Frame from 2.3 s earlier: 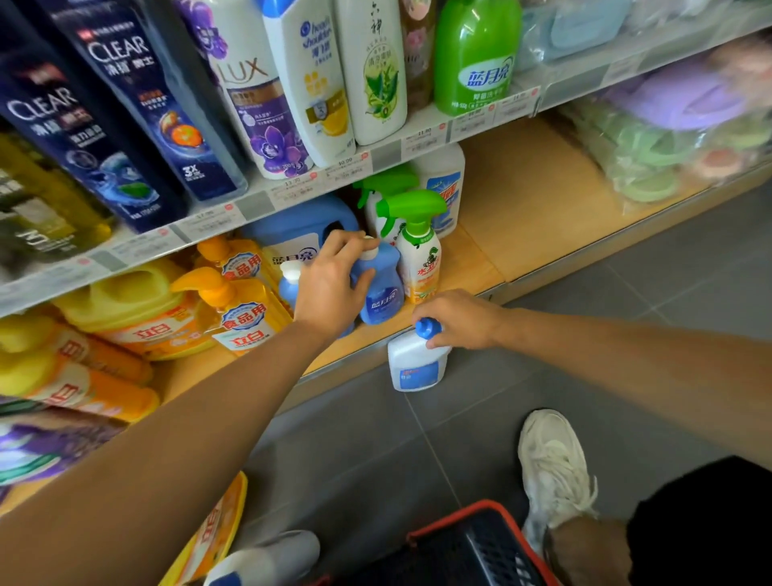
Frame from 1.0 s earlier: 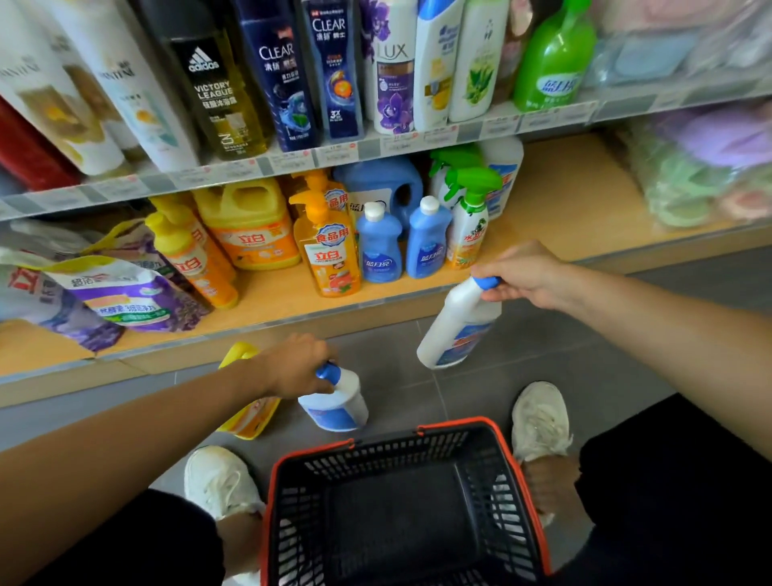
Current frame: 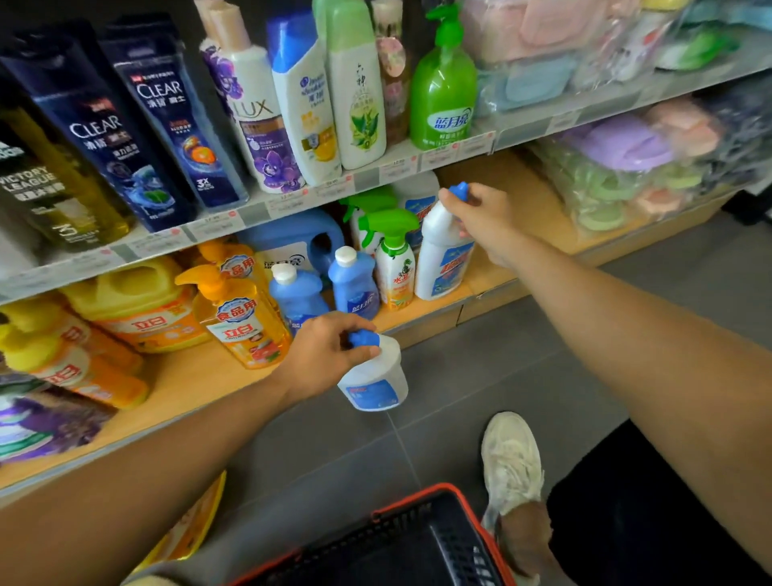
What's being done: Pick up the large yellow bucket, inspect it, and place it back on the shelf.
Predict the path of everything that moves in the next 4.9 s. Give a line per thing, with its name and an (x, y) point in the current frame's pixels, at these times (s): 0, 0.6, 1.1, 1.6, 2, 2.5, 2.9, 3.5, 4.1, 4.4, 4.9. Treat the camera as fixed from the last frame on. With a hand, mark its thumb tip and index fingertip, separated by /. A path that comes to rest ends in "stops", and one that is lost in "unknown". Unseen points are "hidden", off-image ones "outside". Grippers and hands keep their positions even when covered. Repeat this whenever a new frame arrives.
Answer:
white cleaner bottle with blue cap: (444, 248) (433, 225) (417, 195) stops
white cleaner bottle with blue cap: (373, 375) (369, 367) (373, 363) (344, 361) (380, 340) (461, 245) (447, 245) (440, 245) (451, 235) stops
left hand: (374, 349)/(373, 329) (369, 343)/(368, 323) (356, 336)/(367, 314) (334, 318)/(347, 294) (351, 288)/(358, 252) (349, 289)/(349, 244) (344, 292)/(356, 252) (343, 295)/(348, 238) (224, 357)/(245, 342) (45, 408)/(47, 354) (43, 397)/(17, 337)
right hand: (442, 192)/(450, 207) (431, 240)/(444, 226) (403, 356)/(365, 321) (341, 376)/(331, 317) (378, 333)/(384, 291) (444, 229)/(467, 208) (428, 247)/(456, 207) (429, 254)/(462, 207) (317, 324)/(308, 293) (157, 379)/(164, 351) (108, 320)/(138, 265)

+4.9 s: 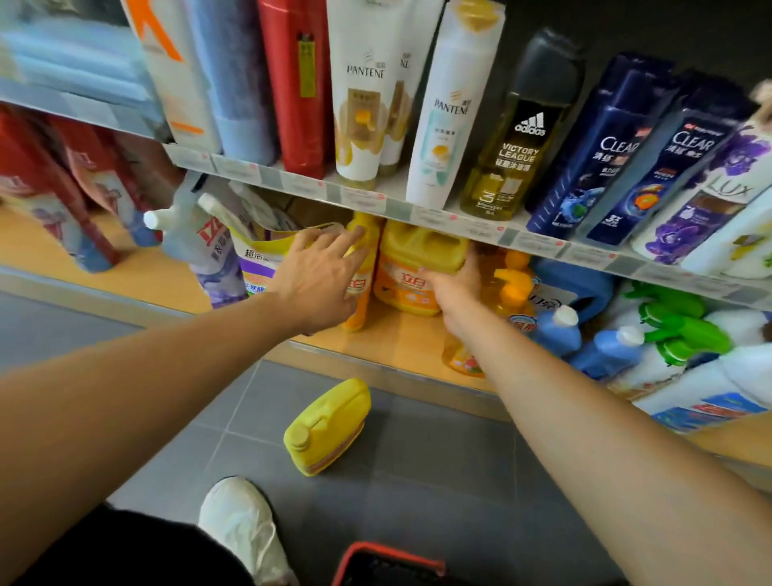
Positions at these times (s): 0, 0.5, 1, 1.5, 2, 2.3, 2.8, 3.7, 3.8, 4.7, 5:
large yellow detergent jug with orange label: (416, 268) (401, 279) (430, 317) (517, 397) (564, 396) (570, 366) (578, 374) (574, 398) (570, 394) (573, 380) (588, 369)
left hand: (360, 298)/(369, 243) (357, 296)/(373, 252) (386, 286)/(386, 233) (512, 312)/(518, 303) (588, 327)/(582, 297) (580, 305)/(578, 235) (640, 287)/(638, 271) (650, 308)/(645, 328) (630, 278)/(639, 316) (614, 306)/(611, 241) (576, 367)/(524, 296)
right hand: (416, 266)/(455, 237) (402, 268)/(413, 252) (437, 282)/(438, 296) (599, 340)/(554, 320) (664, 357)/(621, 325) (625, 325)/(651, 316) (693, 322)/(636, 300) (630, 353)/(616, 320) (632, 350)/(622, 321) (659, 331)/(654, 312) (748, 334)/(733, 337)

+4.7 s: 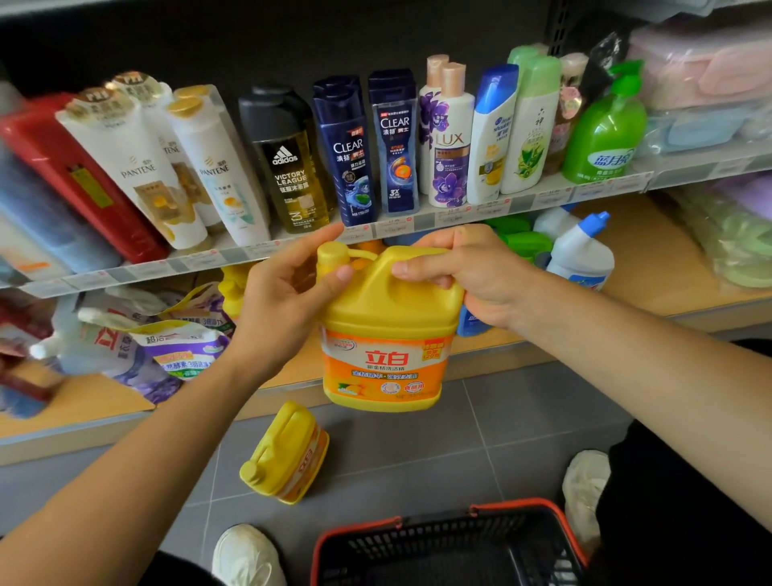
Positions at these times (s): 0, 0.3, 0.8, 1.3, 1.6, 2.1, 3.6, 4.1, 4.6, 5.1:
large yellow detergent jug with orange label: (388, 329) (392, 318) (393, 288) (365, 341) (377, 390) (396, 383) (383, 374) (394, 381) (395, 371) (396, 346)
left hand: (347, 270)/(340, 224) (339, 323)/(335, 282) (350, 354)/(353, 319) (344, 365)/(309, 308) (380, 416)/(353, 336) (384, 390)/(380, 319) (310, 331)/(330, 317) (337, 346)/(340, 311) (347, 383)/(345, 358) (357, 405)/(373, 413)
right hand: (395, 271)/(399, 258) (428, 251)/(432, 255) (476, 212)/(459, 223) (446, 326)/(452, 337) (411, 408)/(387, 326) (396, 415)/(383, 322) (389, 395)/(398, 311) (403, 373)/(404, 312) (411, 343)/(416, 302) (428, 306)/(433, 271)

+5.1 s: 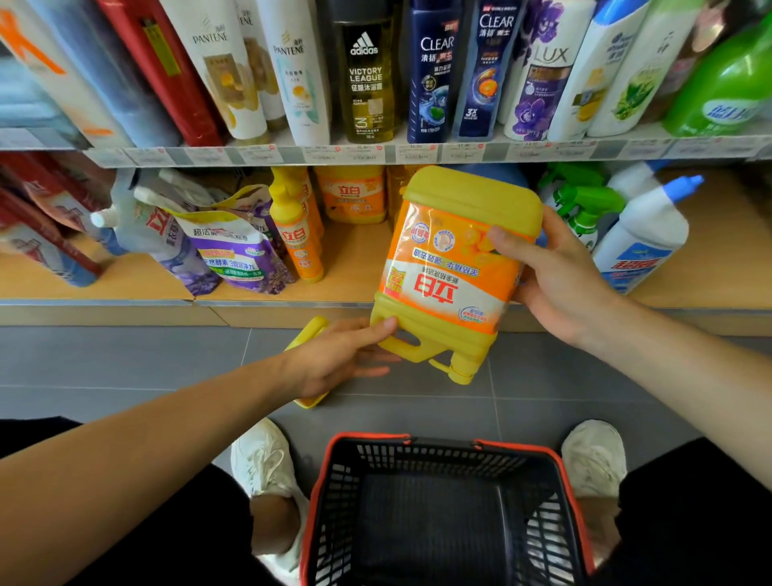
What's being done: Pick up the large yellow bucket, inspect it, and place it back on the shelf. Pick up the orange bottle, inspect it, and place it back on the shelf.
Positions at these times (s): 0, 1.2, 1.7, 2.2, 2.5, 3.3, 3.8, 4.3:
large yellow detergent jug with orange label: (452, 268) (353, 326) (364, 318) (407, 343) (396, 348) stops
slim orange bottle with yellow cap: (297, 232) (297, 232) (293, 225) (311, 242) (344, 259) (366, 260) (363, 251) (359, 247)
left hand: (395, 324)/(405, 336) (368, 335)/(376, 322) (313, 231)/(271, 205) (324, 249)/(292, 238) (353, 255)/(332, 232) (346, 229)/(352, 229) (340, 222)/(341, 221) (339, 215)/(339, 212)
right hand: (492, 235)/(501, 202) (390, 385)/(384, 326) (387, 368)/(394, 321) (430, 383)/(428, 347) (404, 343)/(410, 300) (389, 329)/(400, 294) (395, 316)/(411, 287) (396, 319)/(413, 281)

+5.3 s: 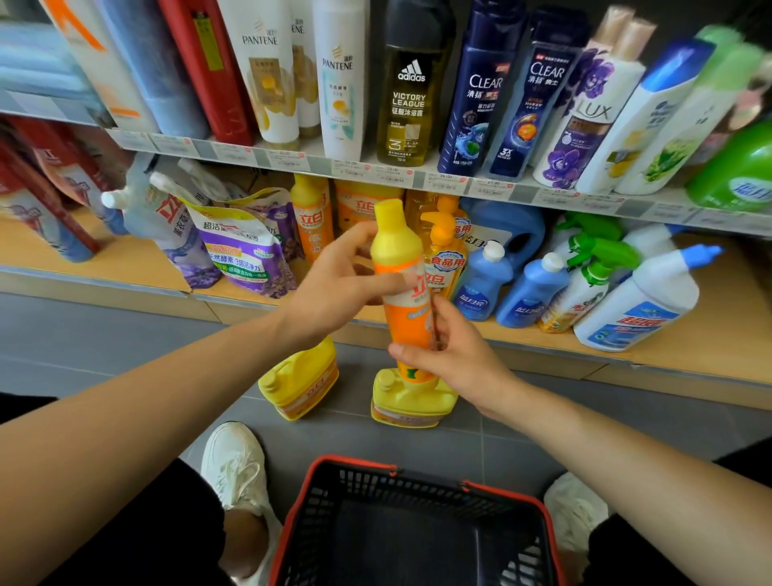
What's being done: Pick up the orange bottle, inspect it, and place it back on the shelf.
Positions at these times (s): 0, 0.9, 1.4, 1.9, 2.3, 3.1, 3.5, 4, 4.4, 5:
slim orange bottle with yellow cap: (404, 292) (415, 317) (407, 355) (410, 343) (408, 342) (410, 344) (429, 318) (460, 282) (426, 329) (442, 345)
left hand: (411, 277)/(400, 237) (401, 277)/(400, 278) (406, 272)/(428, 246) (411, 259)/(419, 235) (402, 253)/(417, 240) (395, 248)/(416, 233) (402, 301)/(421, 274) (419, 346)/(415, 310) (428, 347)/(426, 297) (426, 320)/(425, 273)
right hand: (388, 348)/(402, 298) (407, 357)/(420, 303) (408, 382)/(389, 345) (399, 368)/(400, 320) (394, 367)/(398, 318) (395, 366)/(399, 320) (414, 334)/(420, 300) (466, 288)/(459, 299) (421, 372)/(426, 299) (416, 363)/(422, 310)

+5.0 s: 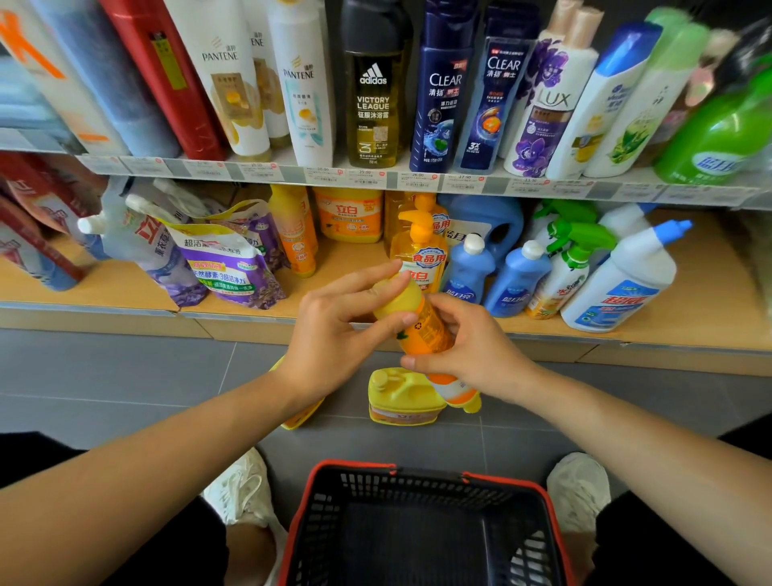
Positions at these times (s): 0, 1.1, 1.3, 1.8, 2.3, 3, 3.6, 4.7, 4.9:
slim orange bottle with yellow cap: (425, 341) (428, 338) (416, 320) (412, 297) (350, 316) (335, 371) (331, 377) stops
slim orange bottle with yellow cap: (294, 230) (294, 230) (294, 230) (294, 230) (294, 230) (294, 230) (294, 230) (340, 279) (364, 293)
left hand: (406, 317)/(402, 272) (383, 298)/(382, 267) (389, 340)/(389, 311) (375, 359)/(370, 337) (351, 303)/(333, 289) (344, 377)/(337, 343) (334, 367)/(308, 326) (312, 346)/(307, 330) (307, 338)/(307, 326)
right hand: (402, 360)/(404, 308) (399, 338)/(404, 300) (403, 331)/(409, 298) (434, 277)/(459, 234) (419, 376)/(419, 351) (411, 386)/(409, 374) (303, 247)/(318, 225) (333, 295)/(336, 257) (349, 303)/(348, 257)

